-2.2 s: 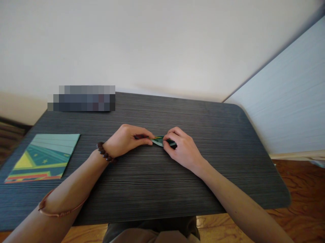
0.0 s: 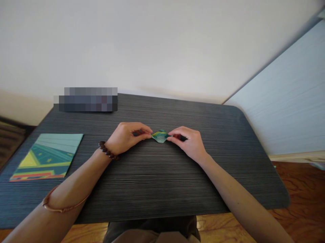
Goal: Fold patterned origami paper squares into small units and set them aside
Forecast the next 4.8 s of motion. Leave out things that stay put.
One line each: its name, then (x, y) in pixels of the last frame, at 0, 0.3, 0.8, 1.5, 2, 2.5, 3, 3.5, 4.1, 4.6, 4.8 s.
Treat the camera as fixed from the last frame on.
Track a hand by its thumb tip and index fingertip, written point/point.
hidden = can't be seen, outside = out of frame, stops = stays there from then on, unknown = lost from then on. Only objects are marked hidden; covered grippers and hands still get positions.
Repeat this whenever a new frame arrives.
folded green patterned paper boat: (160, 136) (161, 134) (162, 135) (203, 113) (218, 111) (232, 109) stops
green and yellow patterned paper square: (50, 157) (50, 157) (50, 157) (50, 157) (50, 157) (50, 157) (50, 157) (50, 157) (47, 144) (52, 144) (47, 142)
left hand: (151, 136)/(152, 133) (150, 136)/(150, 129) (150, 137)/(150, 133) (154, 132)/(153, 131) (163, 134)/(162, 130) (165, 140)/(167, 126) (158, 132)/(157, 121) (138, 140)/(140, 127) (75, 147)/(73, 154) (74, 143)/(71, 146) (66, 139)/(67, 136)
right hand: (169, 139)/(169, 136) (172, 137)/(171, 134) (175, 139)/(174, 133) (216, 115)/(213, 113) unknown

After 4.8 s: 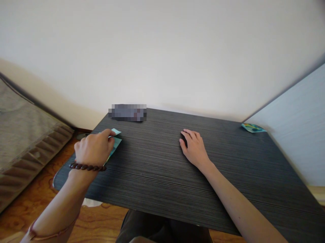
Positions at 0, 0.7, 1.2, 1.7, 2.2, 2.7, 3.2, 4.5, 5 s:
green and yellow patterned paper square: (104, 138) (175, 137) (183, 136) (180, 145) (181, 143) (180, 146) stops
left hand: (115, 137)/(114, 136) (174, 149)/(183, 146) (178, 137)/(179, 133) (176, 141)/(174, 139) (172, 140)/(173, 133) (171, 138)/(173, 136) (170, 138)/(171, 136) (171, 141)/(173, 139) (171, 146)/(174, 140)
right hand: (182, 141)/(181, 133) (192, 140)/(189, 132) (192, 142)/(192, 138) (190, 143)/(189, 140) (192, 144)/(183, 137) (192, 147)/(183, 137) (194, 149)/(181, 141) (189, 151)/(176, 146) (189, 151)/(176, 146)

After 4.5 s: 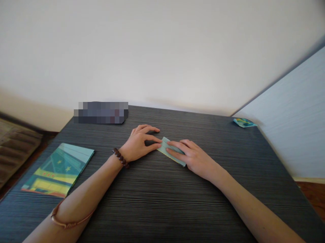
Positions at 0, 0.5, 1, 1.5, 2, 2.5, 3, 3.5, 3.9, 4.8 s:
left hand: (159, 145)/(162, 143) (159, 151)/(164, 144) (160, 151)/(163, 145) (162, 148)/(167, 140) stops
right hand: (180, 155)/(166, 151) (181, 155)/(166, 151) (181, 155)/(166, 152) (181, 154)/(166, 152) (194, 159)/(175, 148) (175, 142)/(168, 142) (173, 142)/(170, 142) (179, 145)/(174, 145) (182, 147)/(177, 146) (193, 153)/(187, 151)

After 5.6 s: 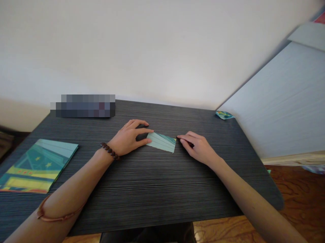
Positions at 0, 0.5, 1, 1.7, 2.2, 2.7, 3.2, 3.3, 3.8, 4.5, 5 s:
green and yellow patterned paper square: (161, 142) (157, 141) (158, 143) (160, 143) (159, 144) (156, 145) (156, 144) (156, 144) stops
left hand: (150, 140)/(153, 132) (153, 137)/(154, 135) (152, 137)/(155, 138) (144, 138)/(147, 140) (145, 135)/(148, 136) (152, 139)/(152, 141) (153, 141)/(158, 138) stops
right hand: (182, 142)/(177, 138) (165, 139)/(167, 138) (165, 139)/(163, 140) (167, 139)/(165, 141) (167, 140)/(165, 142) (166, 140)/(165, 136) (165, 142)/(166, 135) (164, 143)/(165, 136) (167, 146)/(159, 139) stops

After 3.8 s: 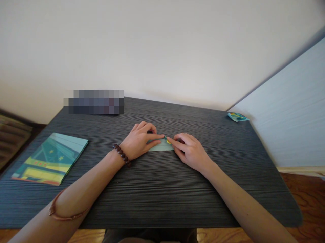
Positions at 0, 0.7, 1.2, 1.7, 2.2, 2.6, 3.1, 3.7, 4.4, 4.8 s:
right hand: (174, 146)/(167, 139) (176, 148)/(165, 141) (176, 147)/(165, 141) (175, 147)/(165, 142) (175, 148)/(166, 143) (175, 149)/(165, 144) (175, 145)/(167, 139) (175, 144)/(168, 142) (182, 148)/(176, 149) (172, 146)/(172, 141)

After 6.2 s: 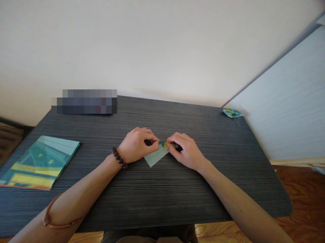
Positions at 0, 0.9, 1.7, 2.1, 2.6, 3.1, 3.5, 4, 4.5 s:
green and yellow patterned paper square: (156, 153) (163, 151) (162, 138) (162, 135) (160, 132) stops
left hand: (157, 142)/(159, 145) (157, 147)/(159, 146) (156, 143)/(162, 136) (159, 147)/(163, 137) (162, 142)/(161, 139) (160, 139)/(161, 139) (160, 139)/(161, 137) (161, 143)/(165, 139) (161, 144)/(165, 140)
right hand: (169, 145)/(168, 147) (171, 141)/(171, 139) (165, 152)/(164, 141) (168, 146)/(167, 144) (172, 139)/(169, 141) (172, 140)/(170, 141) (170, 138)/(173, 141) stops

